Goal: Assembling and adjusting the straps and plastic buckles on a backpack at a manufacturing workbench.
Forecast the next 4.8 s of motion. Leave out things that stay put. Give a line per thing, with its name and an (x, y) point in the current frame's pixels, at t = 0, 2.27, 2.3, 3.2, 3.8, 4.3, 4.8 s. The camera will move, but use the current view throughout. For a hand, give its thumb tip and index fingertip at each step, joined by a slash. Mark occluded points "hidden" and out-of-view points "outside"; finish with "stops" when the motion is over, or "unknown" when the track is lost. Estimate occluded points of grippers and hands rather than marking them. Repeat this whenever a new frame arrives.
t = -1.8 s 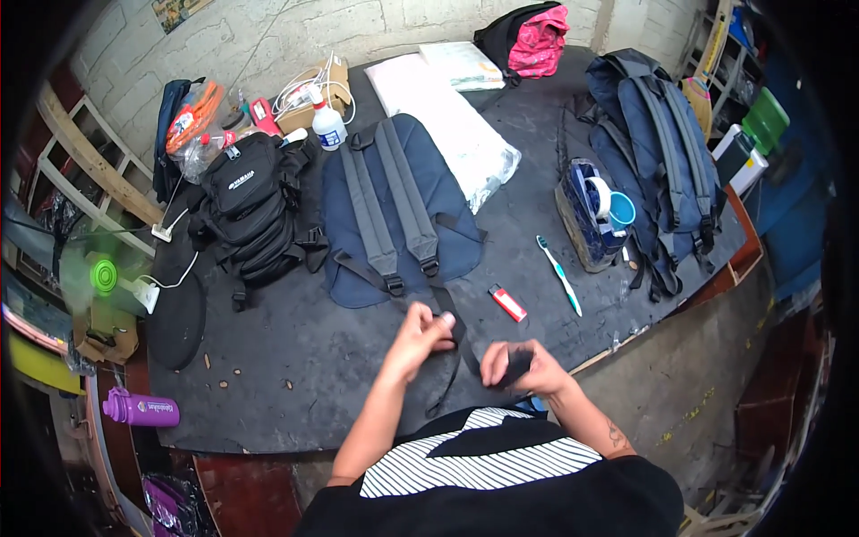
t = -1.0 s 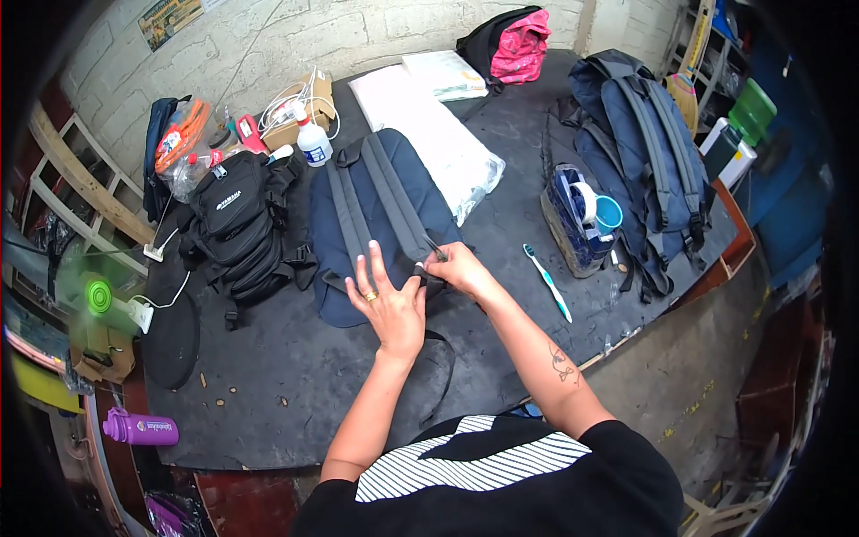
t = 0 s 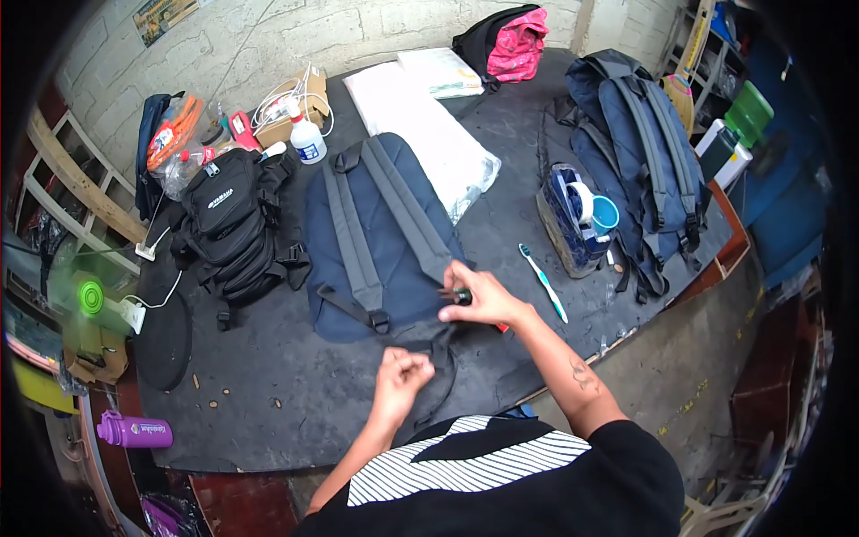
navy backpack panel with grey straps: (381, 234) (388, 242) (389, 242) (389, 243) (388, 242) (408, 260) (412, 292)
green thread snips: (456, 295) (476, 249) (477, 249) (476, 246) (484, 247) (493, 256) (493, 263)
left hand: (430, 372)/(427, 364) (451, 258)/(451, 233) (451, 257)/(451, 233) (454, 260)/(452, 234) (456, 258)/(455, 233) (452, 179)/(454, 184) (460, 251)/(461, 242)
right hand: (446, 318)/(452, 286) (468, 253)/(472, 245) (469, 253)/(472, 246) (466, 251)/(468, 245) (472, 246)/(472, 242) (475, 275)/(481, 253) (488, 276)/(486, 267)

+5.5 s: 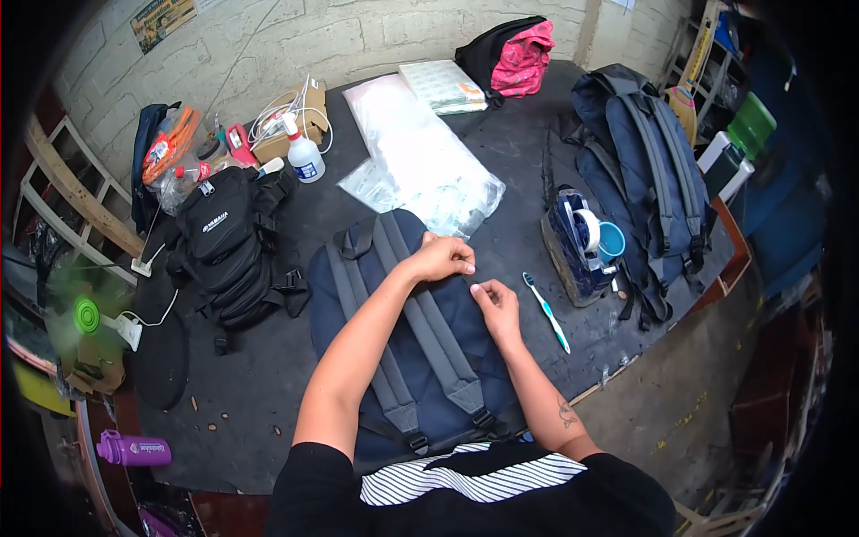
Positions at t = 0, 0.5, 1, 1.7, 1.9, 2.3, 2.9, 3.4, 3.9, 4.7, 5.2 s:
navy backpack panel with grey straps: (413, 333) (419, 335) (424, 336) (425, 335) (426, 332) (430, 323) (436, 332) (441, 331) (439, 324) (441, 331) (462, 311)
green thread snips: (486, 291) (487, 297) (493, 262) (466, 229) (458, 219) (488, 220) (474, 212) (471, 203) (479, 196) (463, 208) (503, 185)
left hand: (470, 273)/(465, 271) (446, 209)/(424, 218) (441, 225)/(434, 221) (451, 202)/(440, 209) (450, 189)/(443, 199) (432, 189)/(424, 203) (451, 190)/(446, 193) (449, 177)/(449, 183) (429, 191)/(426, 202) (443, 190)/(441, 191) (388, 182)/(389, 198)
right hand: (474, 287)/(475, 293) (468, 315)/(473, 296) (480, 268)/(482, 257) (455, 226)/(463, 228) (450, 230)/(460, 225) (469, 234)/(470, 224) (473, 212)/(487, 208) (465, 207)/(478, 200) (461, 211)/(466, 196) (463, 209)/(473, 207) (476, 198)/(487, 176)

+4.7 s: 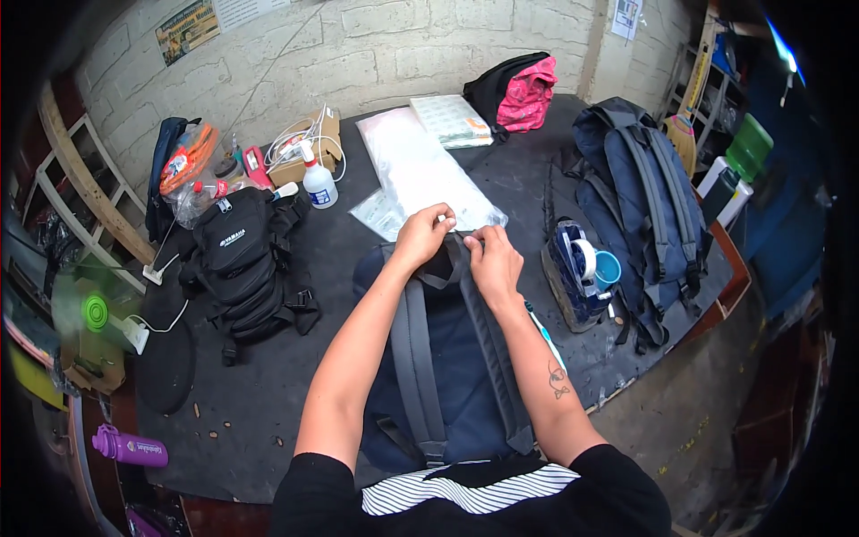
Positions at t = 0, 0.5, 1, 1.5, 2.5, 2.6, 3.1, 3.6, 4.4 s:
navy backpack panel with grey straps: (446, 352) (465, 333) (453, 336) (455, 339) (457, 341) (460, 336) (456, 335) (458, 337) (474, 347)
green thread snips: (470, 238) (507, 217) (452, 218) (437, 218) (454, 213) (461, 207) (443, 248) (435, 247) (426, 308)
left hand: (451, 221)/(449, 222) (401, 212)/(402, 227) (423, 213)/(419, 217) (422, 208)/(420, 209) (401, 206)/(423, 218) (409, 222)/(422, 232) (416, 235)/(416, 238) (412, 230)/(414, 235) (394, 331)/(395, 336)
right hand: (469, 239)/(479, 237) (481, 229)/(492, 209) (448, 221)/(460, 211) (441, 225)/(451, 217) (444, 231)/(457, 199) (447, 229)/(461, 198) (443, 252)/(452, 241) (436, 250)/(442, 243) (425, 317)/(434, 301)

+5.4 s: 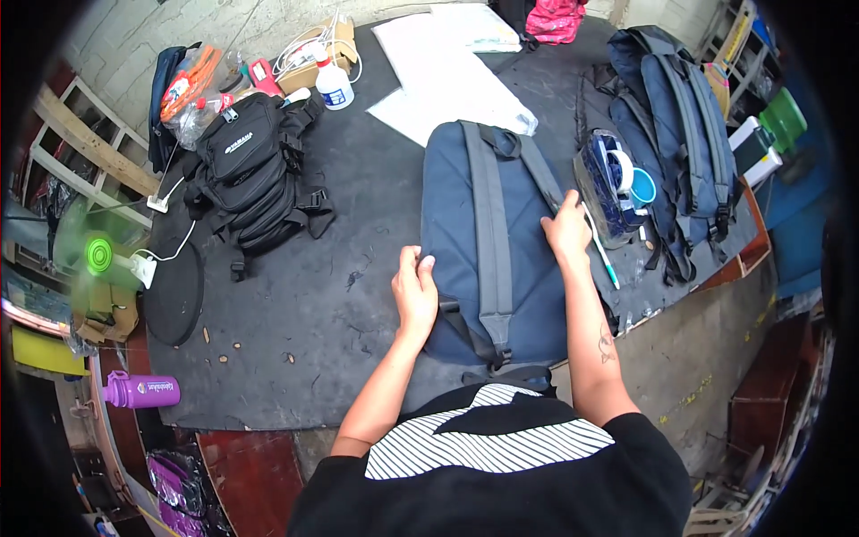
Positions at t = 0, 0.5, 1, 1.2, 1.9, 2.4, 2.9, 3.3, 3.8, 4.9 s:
navy backpack panel with grey straps: (497, 248) (423, 120) (439, 139) (439, 139) (433, 140) (430, 144) (429, 146) (429, 146) (429, 146) (424, 162)
green thread snips: (468, 141) (482, 98) (453, 222) (439, 214) (448, 220) (447, 227) (440, 227) (433, 209) (425, 203) (437, 258)
left hand: (425, 258)/(419, 260) (400, 184)/(394, 189) (400, 206)/(409, 209) (399, 204)/(403, 209) (423, 210)/(426, 213) (425, 218)/(427, 219) (399, 220)/(411, 221) (402, 216)/(408, 218) (400, 218)/(402, 221) (421, 263)/(424, 263)
right hand: (549, 213)/(568, 193) (480, 118)/(490, 102) (446, 204)/(441, 215) (438, 205)/(436, 221) (446, 208)/(449, 224) (439, 212)/(449, 228) (437, 217)/(447, 237) (444, 219)/(442, 204) (436, 208)/(435, 195) (450, 264)/(447, 248)

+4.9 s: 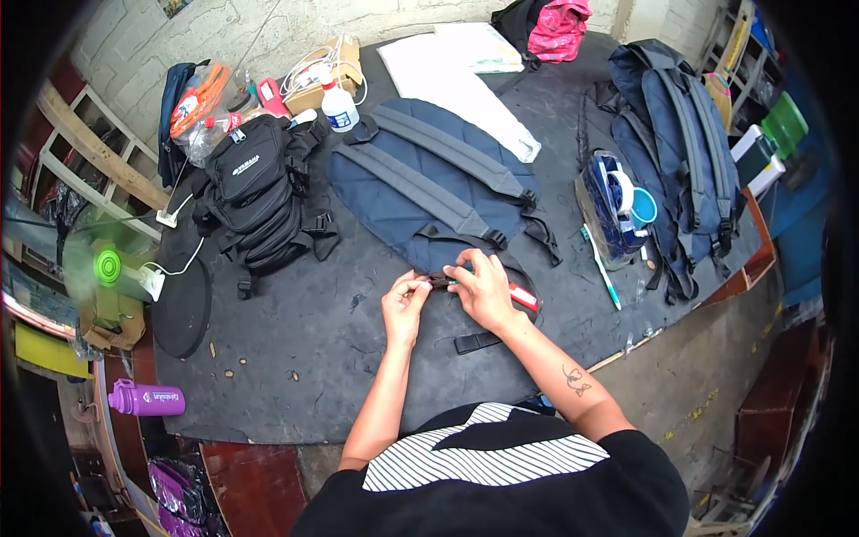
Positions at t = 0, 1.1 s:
navy backpack panel with grey straps: (429, 185) (415, 199)
green thread snips: (440, 281) (574, 278)
left hand: (426, 285)/(428, 285) (390, 243)/(374, 228)
right hand: (454, 286)/(450, 270) (522, 309)/(526, 286)

